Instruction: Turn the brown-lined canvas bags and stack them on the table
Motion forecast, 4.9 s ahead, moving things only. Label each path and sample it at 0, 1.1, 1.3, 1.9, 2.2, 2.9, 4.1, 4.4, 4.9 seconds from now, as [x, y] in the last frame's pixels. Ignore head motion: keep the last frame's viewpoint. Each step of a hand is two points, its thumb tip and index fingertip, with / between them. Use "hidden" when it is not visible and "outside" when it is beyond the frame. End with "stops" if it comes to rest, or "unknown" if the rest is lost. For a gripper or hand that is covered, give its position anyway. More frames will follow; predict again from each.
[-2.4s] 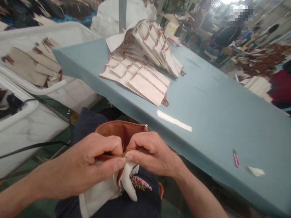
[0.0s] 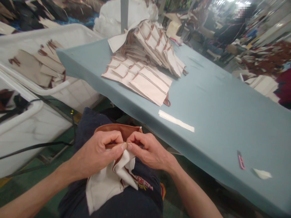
brown-lined cream canvas bag: [115, 166] [125, 167] [127, 167] [120, 167] [120, 166] [114, 154] [124, 160] [125, 163] [125, 164]
left hand: [125, 145]/[115, 156] [133, 148]/[123, 159] [130, 152]/[123, 161] [127, 146]/[108, 163] [121, 149]/[107, 172] [101, 129]/[94, 147] [128, 135]/[119, 148] [129, 135]/[120, 147] [130, 139]/[117, 151]
right hand: [125, 146]/[130, 151] [129, 153]/[138, 150] [129, 153]/[139, 152] [124, 152]/[134, 155] [116, 152]/[128, 156] [129, 137]/[134, 140] [120, 142]/[131, 136] [122, 146]/[130, 141] [121, 146]/[134, 146]

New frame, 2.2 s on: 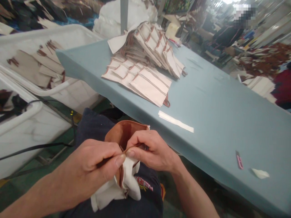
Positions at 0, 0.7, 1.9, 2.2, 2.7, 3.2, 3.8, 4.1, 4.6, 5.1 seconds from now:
brown-lined cream canvas bag: [122, 167] [115, 156] [126, 161] [127, 164] [126, 165] [124, 163] [123, 164] [123, 165] stops
left hand: [122, 150]/[108, 173] [103, 131]/[96, 148] [130, 137]/[120, 149] [130, 136]/[122, 149] [131, 140]/[118, 152] [132, 140]/[123, 152] [128, 143]/[123, 152] [122, 153]/[123, 155] [124, 149]/[120, 158] [123, 144]/[123, 150]
right hand: [118, 153]/[130, 157] [130, 138]/[134, 141] [122, 144]/[132, 137] [123, 147]/[131, 142] [123, 148]/[135, 147] [121, 148]/[134, 146] [119, 149]/[133, 146] [119, 152]/[131, 149] [118, 153]/[129, 152] [123, 150]/[132, 151]

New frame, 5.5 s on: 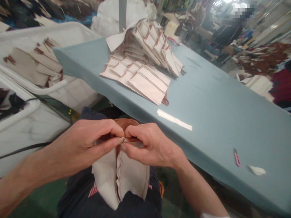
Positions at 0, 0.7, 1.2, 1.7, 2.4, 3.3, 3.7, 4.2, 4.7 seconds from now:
brown-lined cream canvas bag: [121, 163] [123, 156] [124, 158] [121, 161] [118, 158] [119, 159] [116, 161] [111, 155] [125, 160]
left hand: [120, 135]/[120, 144] [121, 135]/[123, 143] [119, 146]/[127, 147] [115, 151]/[127, 143] [120, 145]/[120, 151] [122, 141]/[112, 150] [114, 142]/[107, 152] [95, 133]/[88, 147] [120, 137]/[120, 142]
right hand: [123, 145]/[134, 145] [121, 148]/[132, 145] [120, 153]/[129, 148] [121, 141]/[129, 147] [127, 146]/[127, 151] [126, 142]/[127, 146] [121, 142]/[123, 146] [131, 131]/[137, 135] [117, 146]/[135, 143]

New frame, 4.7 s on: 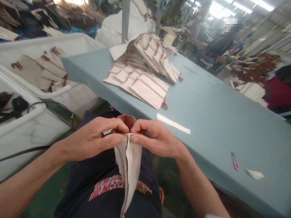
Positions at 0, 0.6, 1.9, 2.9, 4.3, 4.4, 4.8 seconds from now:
brown-lined cream canvas bag: [128, 157] [124, 154] [121, 155] [119, 140] [116, 161] [115, 160] [115, 153]
left hand: [124, 136]/[123, 142] [130, 139]/[125, 148] [123, 137]/[113, 147] [122, 125]/[121, 131] [126, 140]/[113, 147] [125, 138]/[112, 149] [120, 140]/[121, 150]
right hand: [123, 143]/[137, 142] [126, 145]/[134, 137] [124, 140]/[130, 142] [126, 126]/[126, 134] [127, 155]/[133, 167] [128, 152]/[133, 165] [121, 151]/[128, 162]

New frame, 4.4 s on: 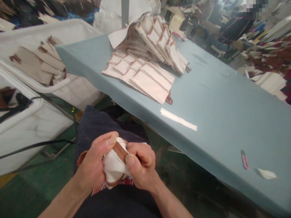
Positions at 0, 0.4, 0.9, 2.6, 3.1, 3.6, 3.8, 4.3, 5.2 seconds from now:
brown-lined cream canvas bag: [115, 162] [115, 153] [117, 153] [137, 137] [148, 138] [148, 138] [148, 138] [148, 138] [118, 152]
white tape strip: [179, 119] [179, 119] [179, 119] [184, 115] [188, 113] [210, 124] [231, 133] [220, 134] [130, 136]
left hand: [124, 139]/[111, 150] [120, 141]/[121, 152] [117, 145]/[117, 154] [147, 126]/[143, 131] [159, 120]/[163, 112] [156, 122]/[162, 111] [156, 122]/[161, 111] [161, 120]/[162, 109] [130, 142]/[123, 146]
right hand: [127, 159]/[133, 169] [120, 152]/[129, 163] [114, 160]/[124, 161] [167, 108]/[166, 111] [178, 101]/[177, 107] [230, 115]/[225, 120] [256, 124]/[249, 123] [216, 120]/[207, 129] [127, 133]/[130, 139]

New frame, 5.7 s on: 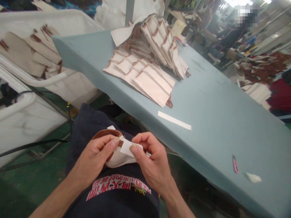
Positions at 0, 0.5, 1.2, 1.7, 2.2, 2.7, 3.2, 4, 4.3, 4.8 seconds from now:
brown-lined cream canvas bag: [116, 153] [113, 150] [115, 148] [114, 149] [113, 145] [113, 145] [116, 145] [121, 147] [120, 147] [118, 147]
white tape strip: [130, 149] [127, 146] [128, 146] [128, 146] [126, 143] [126, 143] [131, 148] [132, 149] [131, 148] [127, 153]
left hand: [124, 141]/[120, 152] [121, 140]/[116, 156] [123, 143]/[121, 152] [123, 139]/[115, 155] [128, 147]/[125, 147] [125, 144]/[124, 148] [125, 142]/[123, 146] [130, 149]/[128, 157] [128, 147]/[130, 155] [127, 149]/[126, 156]
right hand: [126, 145]/[128, 145] [121, 143]/[125, 144] [125, 142]/[125, 145] [126, 142]/[124, 145] [126, 140]/[125, 142] [125, 139]/[126, 143] [140, 149]/[140, 154] [128, 145]/[130, 148] stops

